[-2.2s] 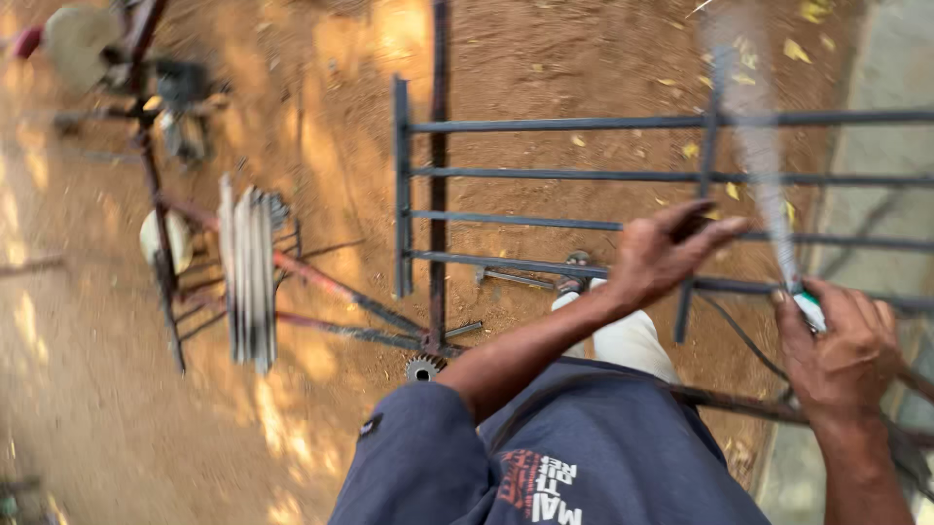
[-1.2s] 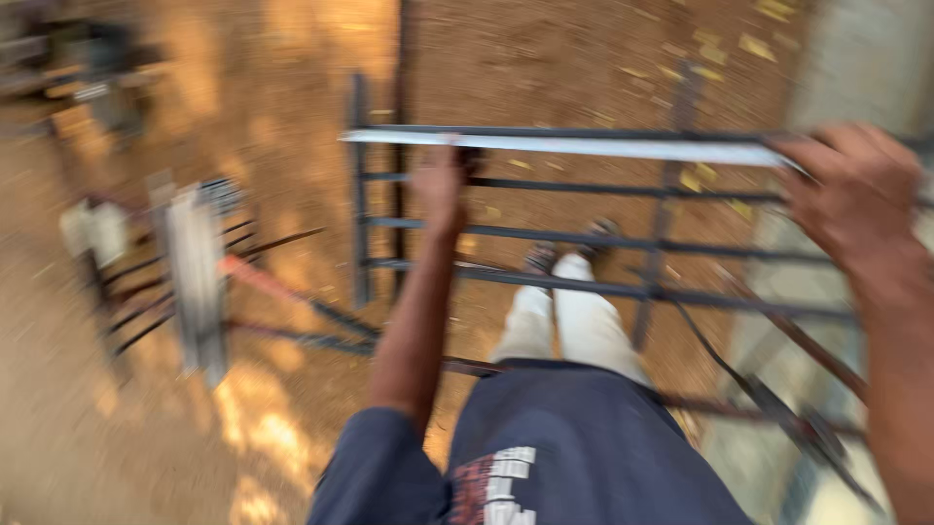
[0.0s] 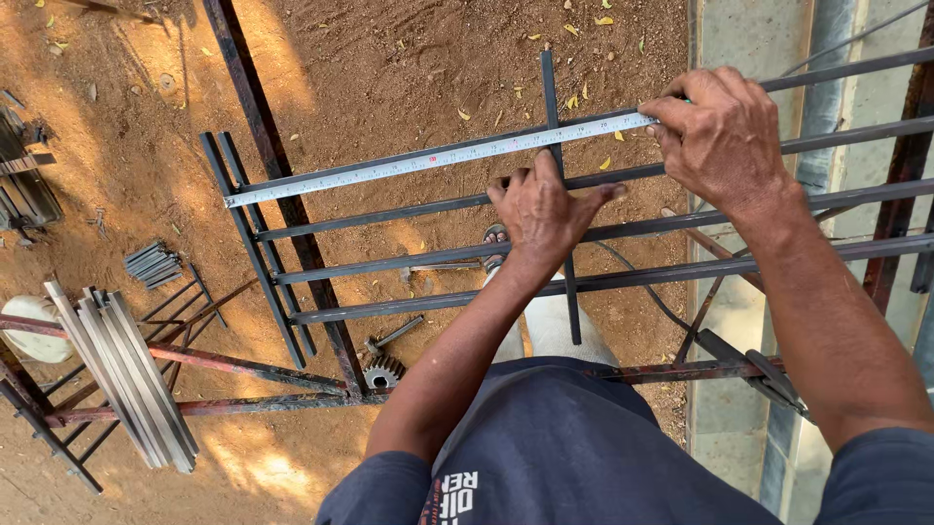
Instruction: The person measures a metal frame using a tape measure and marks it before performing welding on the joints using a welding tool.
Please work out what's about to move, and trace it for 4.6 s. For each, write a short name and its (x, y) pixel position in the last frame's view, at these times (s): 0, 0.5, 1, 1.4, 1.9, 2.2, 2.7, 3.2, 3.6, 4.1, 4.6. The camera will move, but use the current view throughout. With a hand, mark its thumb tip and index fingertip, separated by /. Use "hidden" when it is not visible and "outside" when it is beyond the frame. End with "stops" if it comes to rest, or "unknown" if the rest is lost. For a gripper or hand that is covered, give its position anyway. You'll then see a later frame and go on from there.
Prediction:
green and white tape measure: (668, 117) (661, 121) (661, 125) (644, 111) (642, 116) (646, 120) (646, 112) (644, 118) (643, 116) (656, 138) (704, 197)
short dark square metal bar: (562, 197) (562, 200) (578, 208) (579, 180) (568, 191) (571, 191) (572, 189) (570, 195) (564, 192) (560, 157) (560, 157)
left hand: (614, 193)/(554, 169) (609, 185)/(555, 178) (602, 188)/(575, 183) (589, 148)/(575, 168) (570, 142)/(560, 172) (569, 143)/(558, 174) (565, 140)/(553, 171) (559, 143)/(552, 169) (555, 141)/(547, 166) (569, 170)/(531, 132) (497, 299)/(493, 287)
right hand: (663, 122)/(654, 117) (659, 126)/(648, 121) (652, 133)/(646, 127) (651, 106)/(643, 106) (641, 125)/(636, 117) (641, 133)/(642, 121) (646, 123)/(642, 115) (648, 126)/(643, 119) (644, 121)/(640, 116) (647, 146)/(644, 129) (692, 198)/(693, 189)

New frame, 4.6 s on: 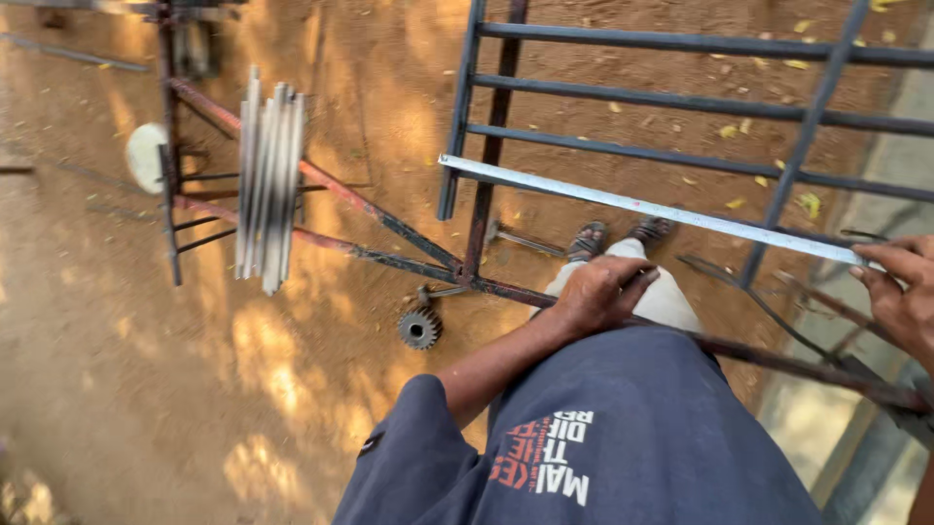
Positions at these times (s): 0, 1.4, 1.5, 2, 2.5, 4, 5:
green and white tape measure: (873, 262) (819, 244) (818, 245) (825, 239) (827, 236) (798, 287) (794, 285)
short dark square metal bar: (807, 134) (757, 141) (757, 141) (759, 146) (757, 144) (752, 159) (754, 165)
left hand: (653, 276)/(651, 266) (745, 160)/(726, 151) (747, 159)/(732, 145) (750, 157)/(741, 133) (747, 156)/(737, 131) (734, 167)/(724, 142) (726, 176)/(720, 151)
right hand: (859, 261)/(863, 252) (808, 248)/(804, 237) (810, 252)/(804, 237) (817, 245)/(812, 233) (812, 241)/(811, 231) (792, 298)/(789, 279) (784, 296)/(784, 279)

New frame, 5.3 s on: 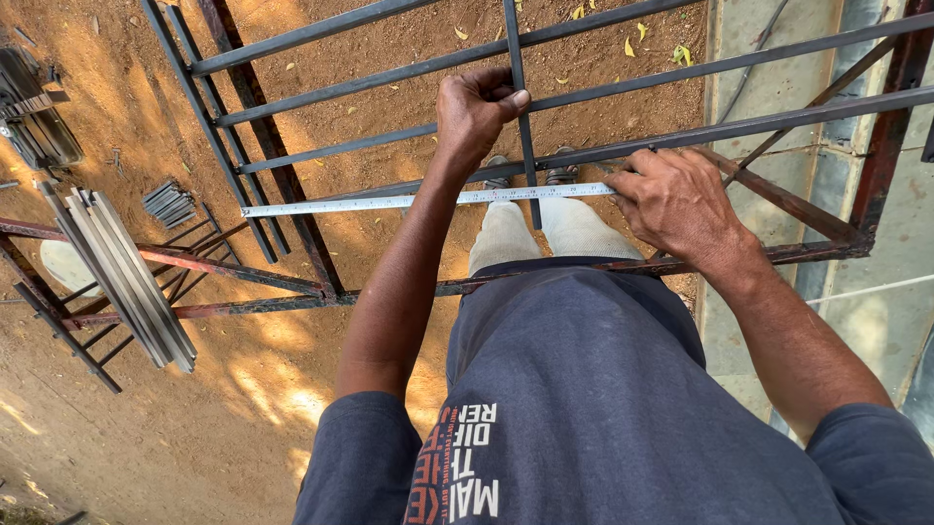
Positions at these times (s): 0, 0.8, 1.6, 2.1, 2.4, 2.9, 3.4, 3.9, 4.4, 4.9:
green and white tape measure: (622, 185) (621, 179) (621, 178) (622, 176) (621, 172) (618, 157) (620, 142) (620, 141) (620, 145) (612, 192)
short dark square metal bar: (520, 88) (520, 90) (520, 88) (520, 85) (518, 82) (515, 84) (517, 83) (518, 79) (519, 78) (532, 32)
left hand: (524, 99)/(513, 74) (524, 98)/(513, 75) (524, 100)/(509, 72) (532, 121)/(515, 85) (532, 117)/(516, 85) (529, 120)/(522, 94) (532, 118)/(521, 100) (532, 116)/(521, 95) (532, 111)/(523, 91) (488, 90)/(457, 41)
right hand: (621, 200)/(609, 181) (618, 193)/(611, 174) (616, 194)/(610, 172) (617, 191)/(611, 172) (614, 186)/(609, 168) (612, 171)/(607, 156) (616, 156)/(606, 142) (614, 154)/(607, 141) (611, 157)/(603, 142) (607, 203)/(597, 184)

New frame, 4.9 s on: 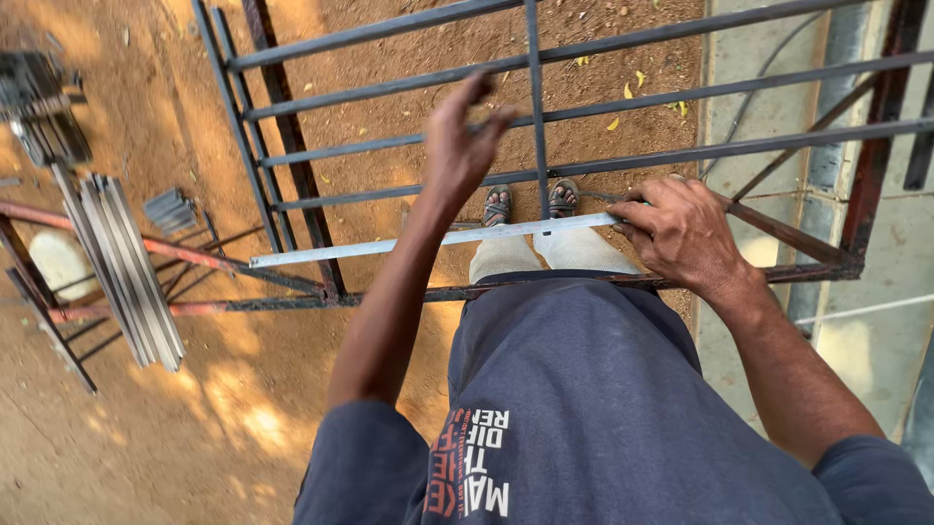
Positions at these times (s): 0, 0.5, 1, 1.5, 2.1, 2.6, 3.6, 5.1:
green and white tape measure: (626, 216) (592, 233) (600, 222) (560, 196) (544, 156) (529, 154) (527, 157) (517, 158)
short dark square metal bar: (537, 96) (537, 96) (537, 96) (537, 96) (537, 96) (619, 65) (620, 68) (616, 57)
left hand: (517, 111)/(493, 64) (637, 256)/(595, 169) (617, 232)/(599, 209) (586, 191)/(569, 173) (554, 160)/(544, 155) (547, 152)/(535, 147) (546, 153)/(534, 148) (540, 155)/(529, 154)
right hand: (621, 226)/(612, 208) (602, 205)/(605, 195) (635, 197)/(631, 200) (753, 143)/(733, 152) (804, 114)/(788, 124) (619, 180)/(610, 178) (610, 189)/(602, 191) (604, 195)/(599, 199)

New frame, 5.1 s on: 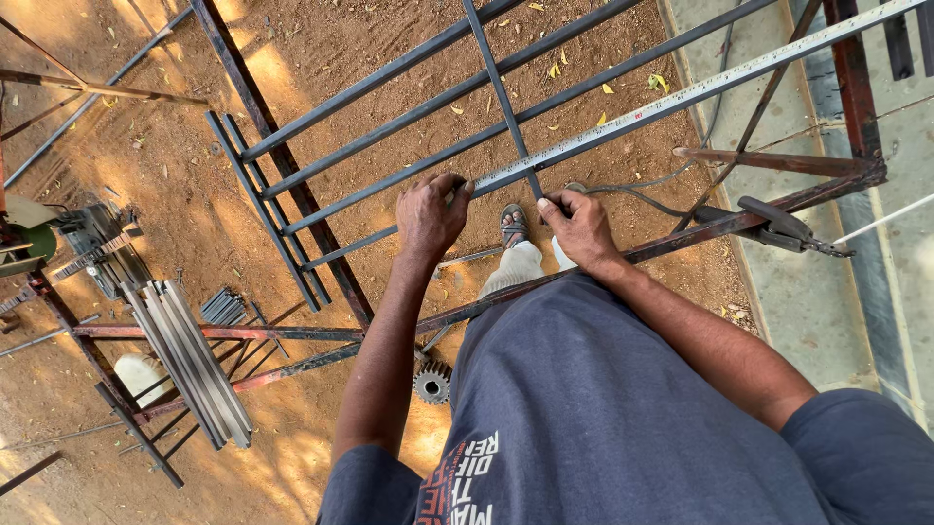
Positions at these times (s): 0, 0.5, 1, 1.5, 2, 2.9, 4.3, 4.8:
green and white tape measure: (452, 195) (452, 198) (449, 195) (447, 176) stops
short dark square metal bar: (499, 90) (505, 93) (534, 96) (560, 78) (559, 72) (559, 65) (562, 61) (566, 61)
left hand: (470, 188)/(463, 188) (470, 188)/(464, 186) (470, 183)/(463, 180) (471, 164)/(461, 157) (471, 168)/(460, 161) stops

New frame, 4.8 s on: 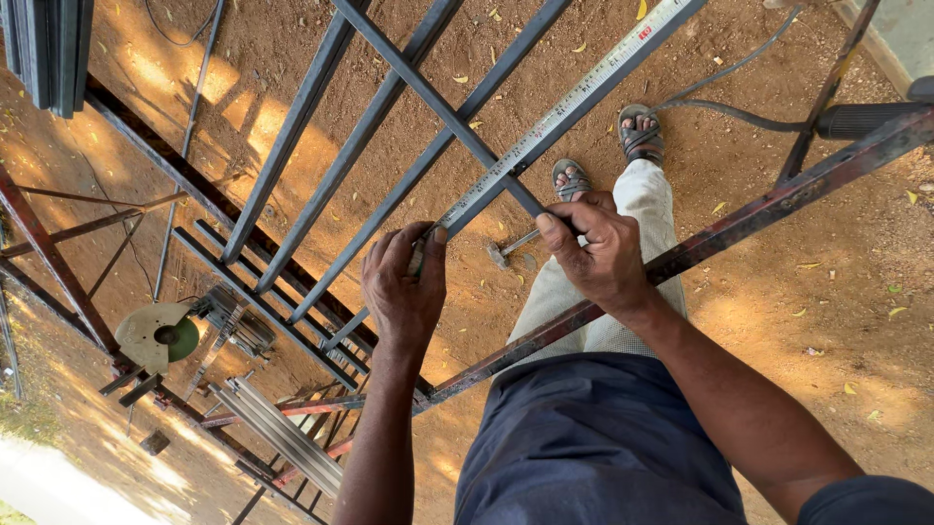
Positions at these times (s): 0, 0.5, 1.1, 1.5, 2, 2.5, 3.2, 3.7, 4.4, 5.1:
green and white tape measure: (419, 254) (417, 254) (417, 254) (420, 255) (370, 262) (374, 108) (387, 73) (387, 70) (385, 76) (407, 117)
short dark square metal bar: (439, 106) (438, 109) (448, 114) (450, 113) (458, 108) (436, 95) (434, 89) (433, 89) (423, 89) (423, 94)
left hand: (442, 233)/(431, 230) (441, 234)/(430, 229) (442, 233)/(428, 226) (443, 234)/(431, 227) (387, 227)/(338, 207) (422, 86)/(380, 80) (423, 76)/(397, 72) (417, 74)/(390, 61) (410, 77)/(330, 5) (469, 138)/(322, 25)

